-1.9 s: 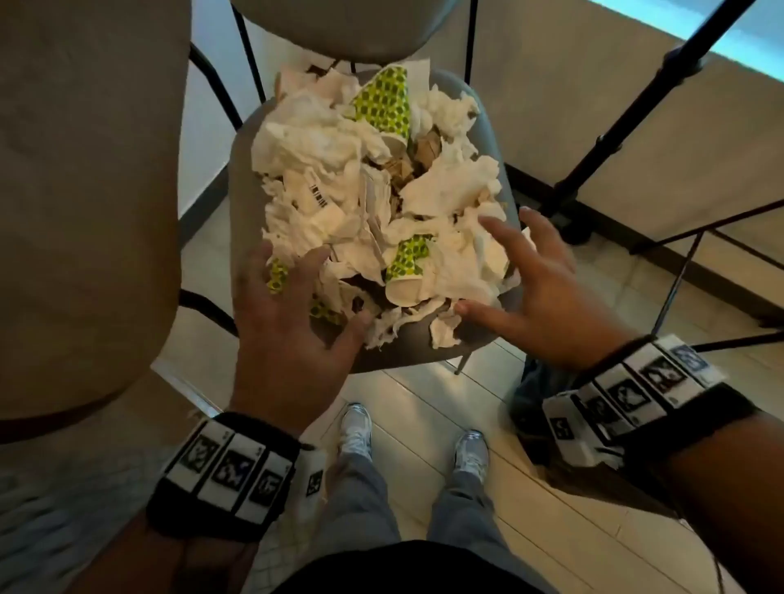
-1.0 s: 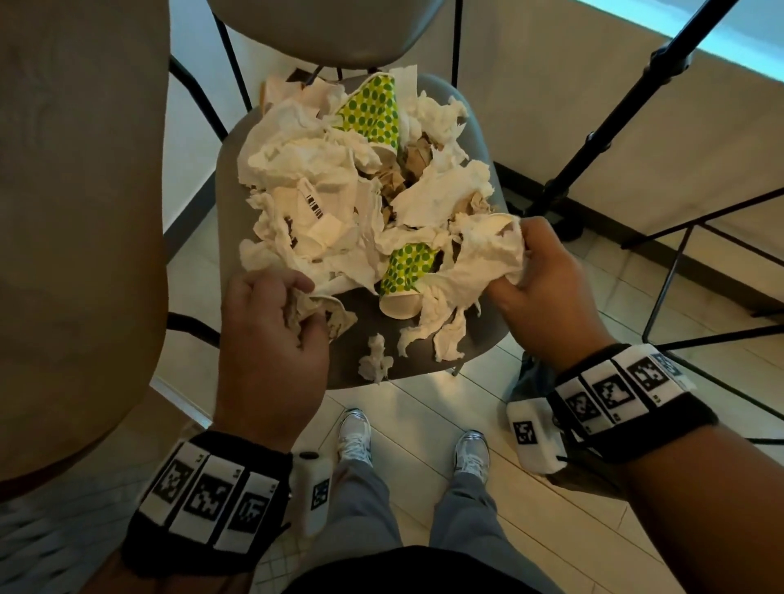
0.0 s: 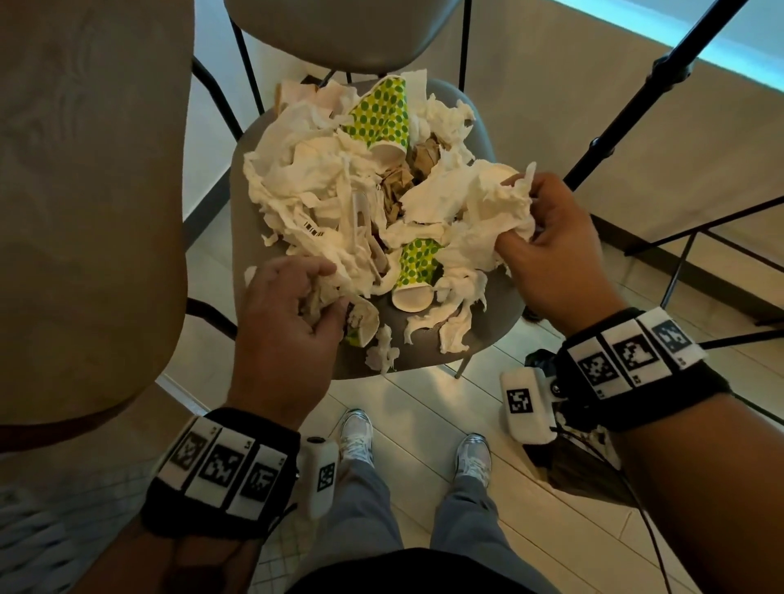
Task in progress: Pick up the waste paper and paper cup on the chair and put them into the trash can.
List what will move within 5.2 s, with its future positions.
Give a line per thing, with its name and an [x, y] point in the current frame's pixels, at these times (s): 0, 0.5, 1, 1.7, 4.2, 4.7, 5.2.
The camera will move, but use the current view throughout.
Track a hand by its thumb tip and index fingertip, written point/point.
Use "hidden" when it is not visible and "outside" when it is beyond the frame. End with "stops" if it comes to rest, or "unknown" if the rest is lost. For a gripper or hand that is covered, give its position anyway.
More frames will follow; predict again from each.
crumpled white tissue: [492, 214] [511, 202] [647, 216] [746, 459] hidden hidden hidden
crumpled brown napkin: [326, 298] [323, 308] [457, 285] [663, 413] hidden hidden hidden
left hand: [345, 301]/[330, 270] [349, 302]/[338, 291] [499, 278]/[489, 265] [665, 415]/[676, 411] unknown
right hand: [489, 219]/[499, 187] [503, 207]/[517, 175] [644, 223]/[666, 188] [744, 465]/[761, 457] unknown

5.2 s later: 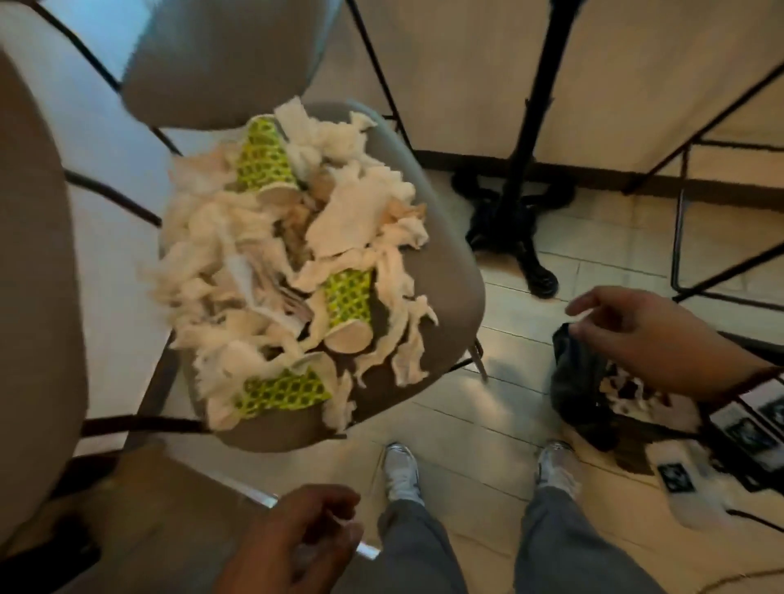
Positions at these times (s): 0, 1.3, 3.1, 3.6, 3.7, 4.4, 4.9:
crushed green dotted paper cup with tissue: [282, 393] [331, 366] [711, 313] [651, 396] [645, 404] [626, 387] [626, 387]
torn white tissue strip: [402, 321] [435, 293] outside [720, 413] [706, 416] hidden hidden

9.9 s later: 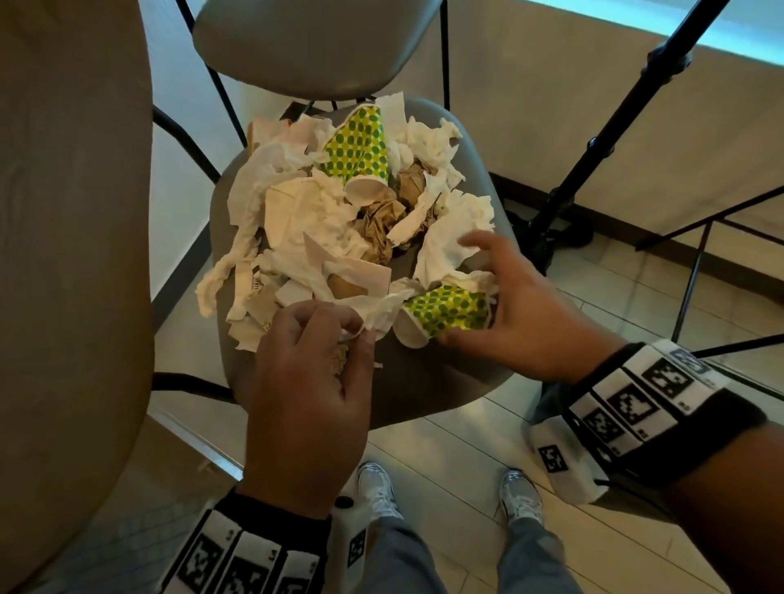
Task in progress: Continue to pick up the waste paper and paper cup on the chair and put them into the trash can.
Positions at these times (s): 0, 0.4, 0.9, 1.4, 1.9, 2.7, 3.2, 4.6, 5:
green dotted paper cup: [443, 312] [429, 304] [462, 307] [639, 361] [716, 484] [628, 431] stops
folded white napkin: [355, 296] [352, 325] [396, 332] [661, 339] [752, 418] hidden hidden hidden hidden
left hand: [366, 332]/[358, 326] [374, 375]/[366, 360] [407, 387]/[391, 362] [618, 396]/[598, 380] [708, 443]/[709, 437] [644, 457]/[646, 414] unknown
right hand: [440, 336]/[458, 240] [429, 330]/[427, 274] [463, 341]/[469, 287] [703, 410]/[722, 356] [761, 500]/[783, 490] [684, 454]/[708, 436] unknown

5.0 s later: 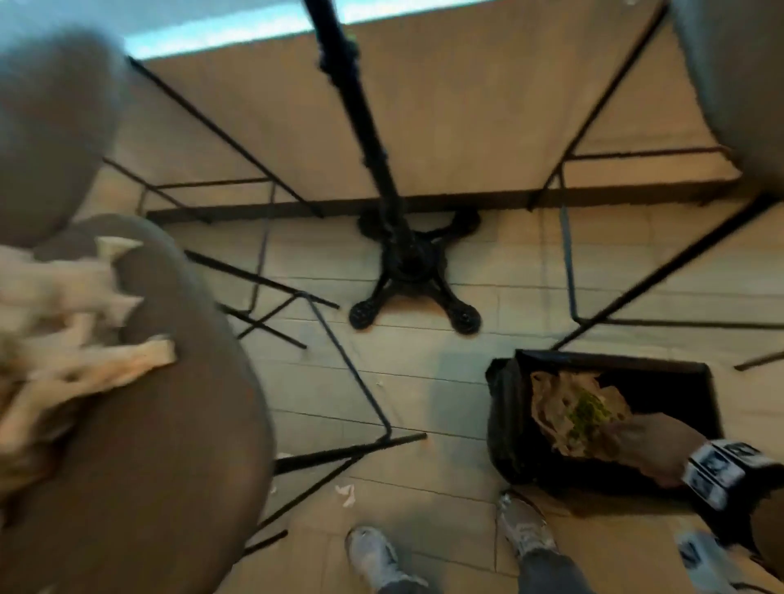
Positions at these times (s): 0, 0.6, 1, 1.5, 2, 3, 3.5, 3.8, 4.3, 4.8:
crumpled brown paper with tissue: hidden [62, 349] [62, 349] [82, 373] [81, 389] [331, 391] [709, 461] [681, 449] [624, 444] hidden
printed white paper piece: hidden outside outside outside outside outside [588, 415] [588, 417] [581, 396] hidden

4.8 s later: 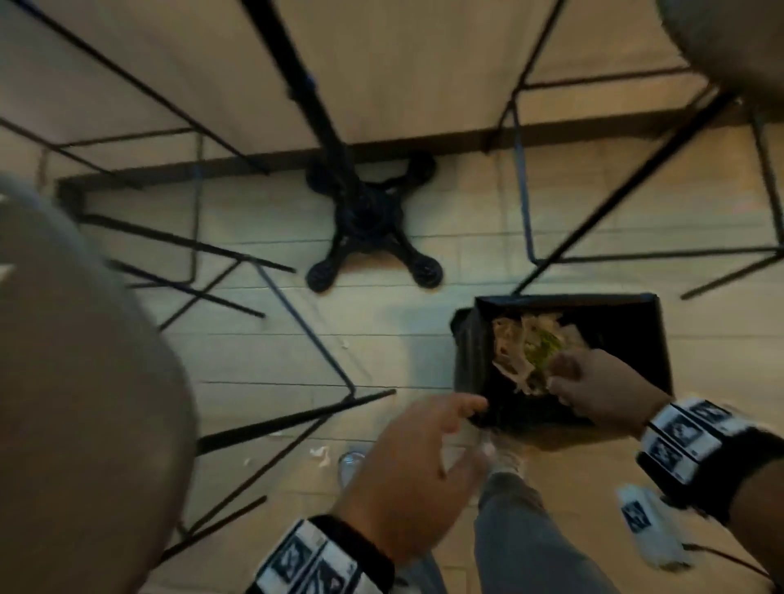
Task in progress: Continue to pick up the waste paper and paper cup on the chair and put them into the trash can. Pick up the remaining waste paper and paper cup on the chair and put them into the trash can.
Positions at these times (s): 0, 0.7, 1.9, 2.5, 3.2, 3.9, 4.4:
white tissue wad: outside outside outside outside outside [754, 390] [617, 364]
brown scrap with white tissue strip: outside outside outside outside outside [561, 386] [556, 369]
left hand: [494, 443]/[489, 398] outside outside outside outside [575, 413]/[570, 407] [568, 387]/[566, 382]
right hand: [550, 384]/[545, 378] outside outside outside outside [734, 421]/[723, 379] [608, 388]/[604, 377]

